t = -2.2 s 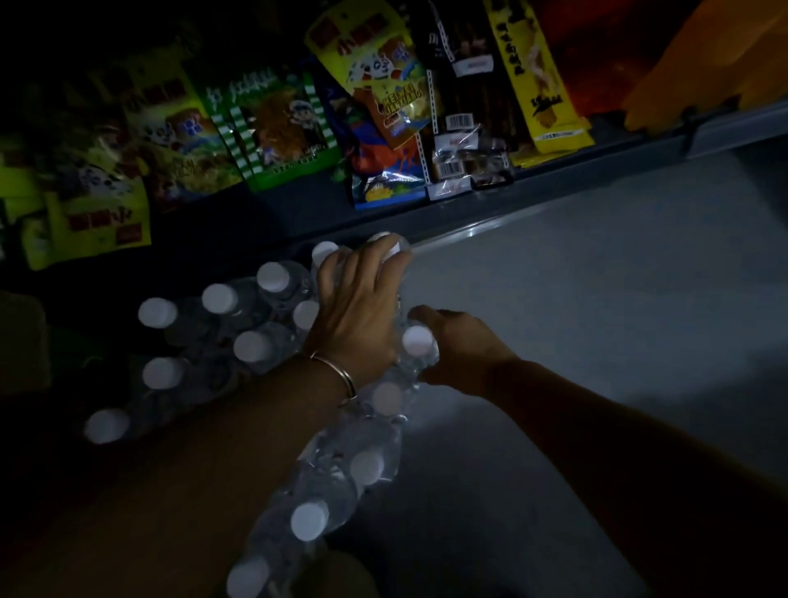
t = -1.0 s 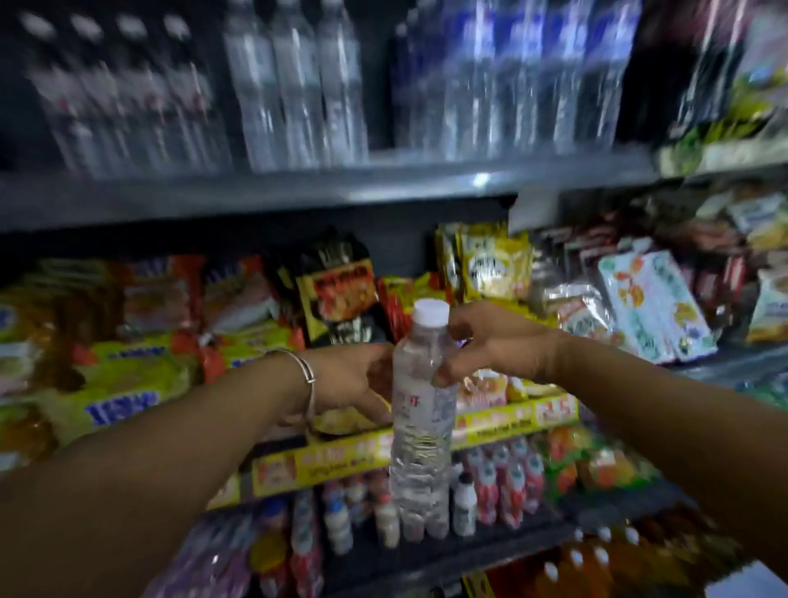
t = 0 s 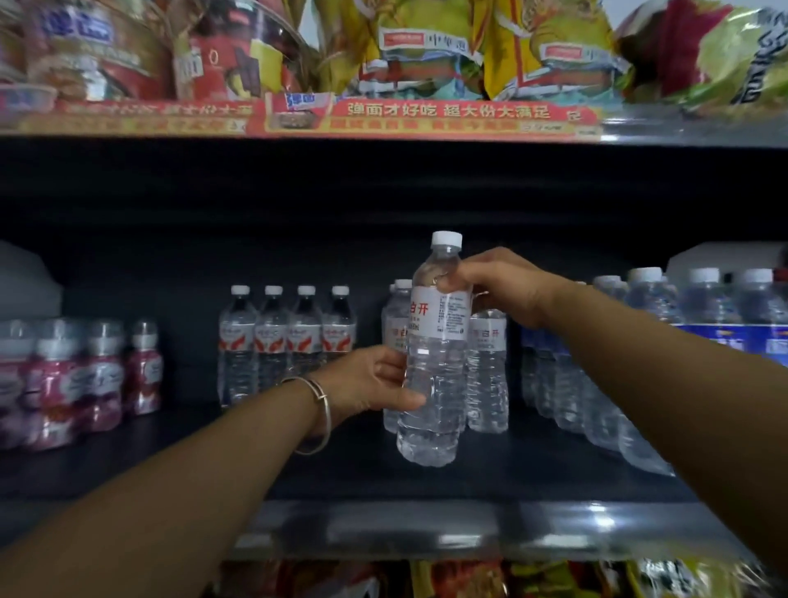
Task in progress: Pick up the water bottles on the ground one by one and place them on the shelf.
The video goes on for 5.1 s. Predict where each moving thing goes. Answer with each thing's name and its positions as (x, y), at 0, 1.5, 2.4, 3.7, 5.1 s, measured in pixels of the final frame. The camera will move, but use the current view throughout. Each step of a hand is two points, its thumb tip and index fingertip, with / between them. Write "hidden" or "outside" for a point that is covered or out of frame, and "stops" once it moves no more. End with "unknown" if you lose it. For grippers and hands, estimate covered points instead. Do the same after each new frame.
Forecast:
clear water bottle with white label: (436, 350) (398, 359) (394, 350) stops
left hand: (424, 403)/(422, 367) (423, 410)/(386, 386) (494, 467)/(487, 401) unknown
right hand: (440, 287)/(434, 295) (386, 339)/(408, 327) (520, 468)/(513, 399) unknown

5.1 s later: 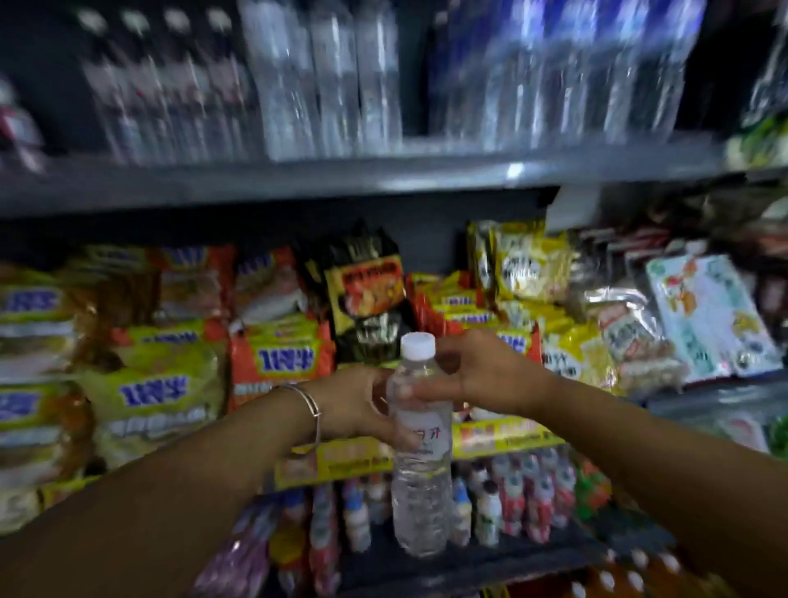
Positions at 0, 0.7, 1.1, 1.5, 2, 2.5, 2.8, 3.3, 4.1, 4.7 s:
clear water bottle with white label: (420, 444) (299, 25) (328, 6) (323, 58) (321, 58) (319, 45) stops
left hand: (411, 445)/(425, 413) outside (306, 92)/(292, 93) (324, 121)/(306, 129) (324, 122)/(305, 128) (306, 120)/(298, 115) (354, 134)/(339, 85) (444, 440)/(449, 391) outside outside
right hand: (405, 389)/(425, 393) outside outside outside/(316, 12) (303, 47)/(323, 52) (314, 58)/(347, 41) (362, 123)/(358, 65) (470, 429)/(467, 395) outside outside

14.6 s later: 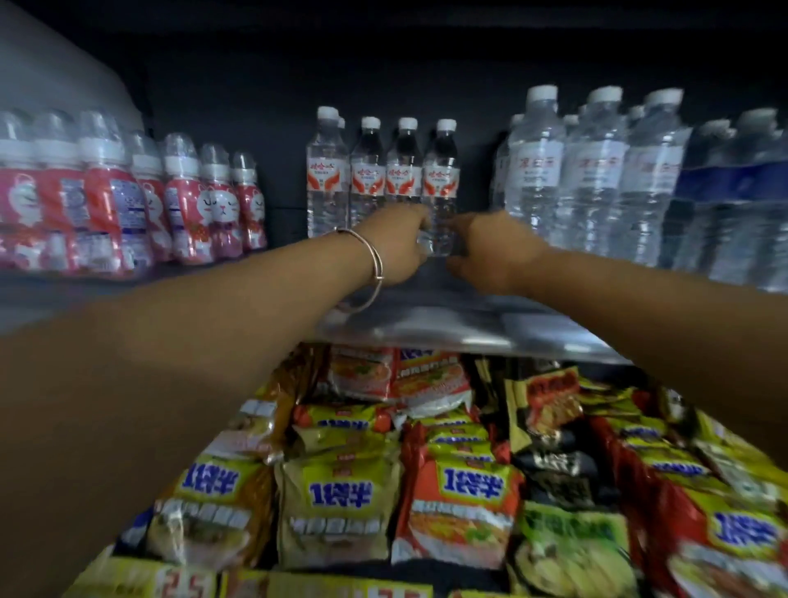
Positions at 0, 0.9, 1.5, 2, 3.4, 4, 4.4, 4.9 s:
water bottle with red-patterned label: hidden outside outside outside (438, 155) (382, 187) (370, 191) (363, 187)
left hand: (428, 244)/(426, 223) outside outside outside (429, 171)/(433, 164) (384, 198)/(386, 189) (329, 219)/(331, 216) (328, 237)/(333, 224)
right hand: (444, 257)/(449, 231) outside outside outside (445, 43)/(452, 76) (387, 213)/(382, 200) (369, 211)/(372, 205) (362, 209)/(369, 208)

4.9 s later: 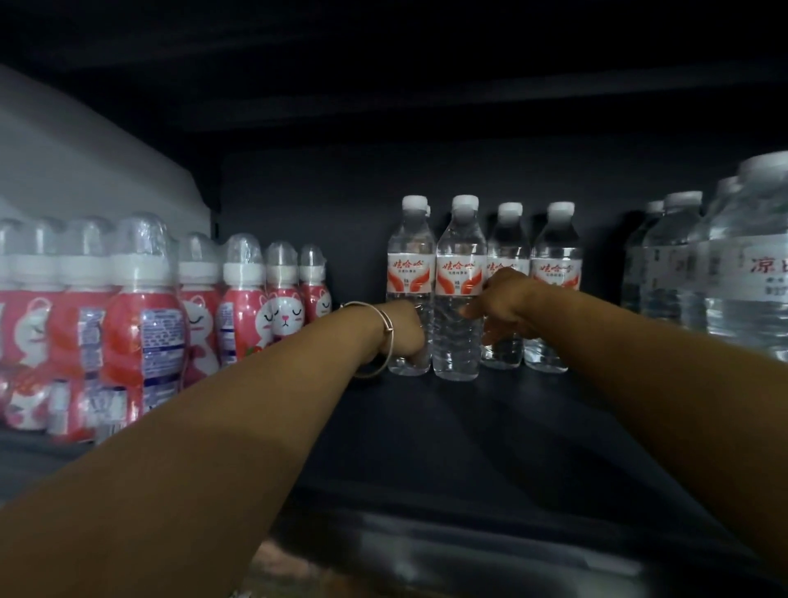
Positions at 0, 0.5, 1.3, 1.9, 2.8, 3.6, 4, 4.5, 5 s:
left hand: (418, 358)/(421, 334) (442, 354)/(439, 331) outside unknown
right hand: (460, 316)/(467, 313) (485, 330)/(486, 300) unknown

